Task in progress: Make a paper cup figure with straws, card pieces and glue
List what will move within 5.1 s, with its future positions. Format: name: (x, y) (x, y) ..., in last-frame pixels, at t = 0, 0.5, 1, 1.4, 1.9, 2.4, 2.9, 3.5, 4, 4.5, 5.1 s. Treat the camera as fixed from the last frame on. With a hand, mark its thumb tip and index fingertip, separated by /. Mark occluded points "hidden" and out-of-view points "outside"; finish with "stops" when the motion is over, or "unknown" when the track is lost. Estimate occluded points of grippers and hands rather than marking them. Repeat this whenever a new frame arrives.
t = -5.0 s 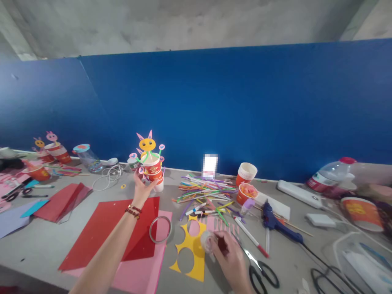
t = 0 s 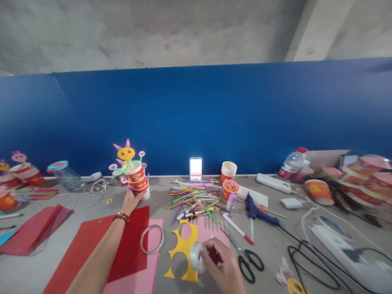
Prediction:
clear tape roll: (197, 256) (196, 258) (238, 276) (221, 275) (202, 275) (204, 279) (206, 276) (206, 268) (204, 266) (208, 269) hidden
yellow card bunny face with pink ears: (295, 286) (295, 286) (295, 286) (295, 286) (298, 288) outside outside (206, 267) (203, 264) (205, 267) (208, 271)
left hand: (145, 191)/(139, 183) (147, 194)/(141, 189) (135, 195)/(127, 193) (214, 276)/(218, 262) (210, 277)/(205, 277) (210, 281)/(210, 265) (210, 276)/(206, 266) (205, 268)/(199, 243) (201, 266)/(189, 234) (201, 281)/(199, 260) (192, 280)/(199, 272)
right hand: (202, 249)/(203, 256) (202, 252)/(204, 257) (246, 271)/(247, 278) (230, 273)/(229, 274) outside/(293, 280) (301, 286)/(305, 292) (298, 291)/outside (215, 258)/(214, 262) (216, 263)/(210, 261) (218, 275)/(215, 265) (224, 279)/(216, 266)

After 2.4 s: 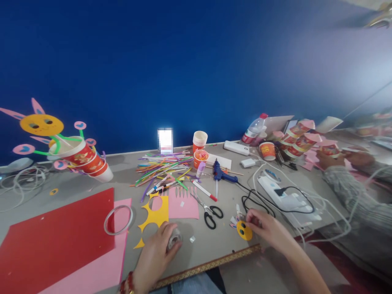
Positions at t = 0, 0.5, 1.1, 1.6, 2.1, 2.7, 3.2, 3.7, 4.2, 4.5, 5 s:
clear tape roll: (175, 240) (175, 239) (174, 236) (171, 236) (176, 239) hidden hidden hidden (170, 232) (171, 229) hidden
yellow card bunny face with pink ears: (244, 231) (243, 234) (173, 237) (170, 237) (172, 240) (174, 244) (173, 244) (173, 243) (170, 232) (169, 230) (166, 243)
left hand: (179, 241)/(180, 228) (179, 238)/(176, 230) (173, 236)/(169, 214) (169, 235)/(158, 209) (168, 249)/(166, 233) (160, 252)/(165, 246) (156, 254)/(162, 246) (154, 254)/(163, 244) (164, 233)/(164, 231) (164, 233)/(164, 231) (153, 247)/(157, 241)
right hand: (248, 223)/(249, 226) (245, 227)/(250, 231) (182, 227)/(182, 228) (182, 233)/(177, 231) (185, 241)/(182, 233) (190, 242)/(182, 236) (189, 245)/(180, 237) (189, 244)/(181, 236) (179, 231)/(180, 230) (178, 227)/(180, 230) (177, 254)/(171, 241)

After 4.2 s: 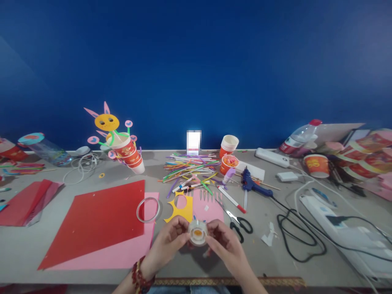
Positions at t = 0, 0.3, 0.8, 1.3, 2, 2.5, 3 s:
clear tape roll: (197, 234) (197, 231) hidden hidden (196, 240) (177, 221) (152, 181)
yellow card bunny face with pink ears: (198, 234) (197, 231) (195, 243) (195, 243) (200, 232) (208, 222) (215, 227)
left hand: (192, 233)/(191, 231) (191, 232)/(190, 231) (180, 243)/(187, 239) (180, 243)/(187, 240) (190, 243)/(187, 238) (168, 221)/(170, 218) (149, 180)/(149, 177)
right hand: (206, 235)/(206, 234) (205, 230)/(206, 234) (204, 258)/(200, 242) (206, 256)/(201, 252) (202, 223)/(209, 235) (213, 213)/(215, 223) (221, 220)/(225, 232)

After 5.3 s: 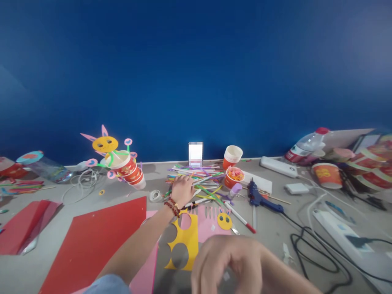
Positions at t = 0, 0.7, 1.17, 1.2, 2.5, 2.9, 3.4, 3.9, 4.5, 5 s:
white straw: hidden (197, 189) (220, 186) (223, 186) (189, 215) (190, 216) (188, 214) (173, 204) (176, 203) (182, 205)
yellow bendy straw: hidden hidden hidden hidden hidden hidden hidden hidden (209, 206) (189, 236)
yellow bendy straw: hidden hidden hidden hidden hidden hidden hidden hidden (228, 211) (206, 244)
left hand: (192, 186)/(194, 186) (185, 195)/(190, 195) (185, 194)/(188, 196) (184, 193)/(188, 195) (175, 226)/(178, 231) (178, 227)/(182, 232) (177, 226)/(179, 232) (173, 222)/(175, 225) (186, 213)/(193, 220) (190, 223)/(192, 231)

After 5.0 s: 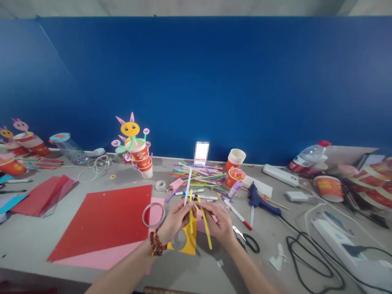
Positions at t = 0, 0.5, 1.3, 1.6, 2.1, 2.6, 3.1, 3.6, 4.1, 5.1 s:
white straw: (187, 188) (191, 197) (193, 198) (195, 199) (197, 201) (178, 191) (171, 188) (170, 186) (183, 167) (194, 193)
yellow bendy straw: (191, 214) (193, 227) (195, 236) (195, 238) (195, 233) (183, 207) (178, 204) (179, 201) (203, 177) (196, 225)
yellow bendy straw: (205, 224) (200, 221) (196, 224) (197, 225) (196, 227) (195, 199) (194, 179) (193, 165) (216, 181) (200, 226)
left hand: (194, 202)/(194, 212) (196, 210)/(196, 219) (198, 212)/(200, 221) (199, 213)/(200, 222) (200, 214)/(201, 225) (185, 199)/(189, 206) (179, 195)/(182, 201) (182, 194)/(182, 198) (193, 176)/(191, 177) (201, 209)/(199, 217)
right hand: (205, 211)/(198, 205) (202, 207)/(200, 203) (200, 213)/(200, 202) (200, 213)/(199, 204) (200, 211)/(200, 217) (194, 184)/(195, 184) (190, 175)/(191, 171) (191, 163)/(193, 161) (202, 171)/(205, 174) (202, 207)/(193, 205)

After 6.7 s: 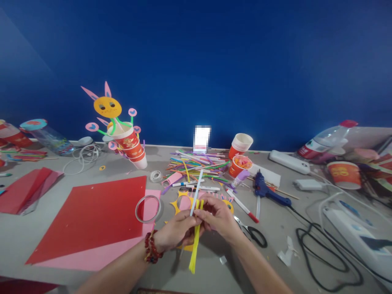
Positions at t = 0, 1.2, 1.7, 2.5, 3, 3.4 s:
white straw: (197, 193) (194, 193) (196, 194) (196, 193) (201, 198) (202, 199)
yellow bendy straw: (195, 238) (194, 241) (193, 241) (193, 240) (199, 233) (203, 225)
yellow bendy straw: (197, 238) (205, 243) (202, 242) (202, 243) (204, 236) (209, 229)
right hand: (195, 210)/(197, 212) (194, 209)/(185, 213) (195, 206)/(185, 213) (193, 207)/(187, 213) (202, 198)/(196, 203) (207, 194)/(202, 199)

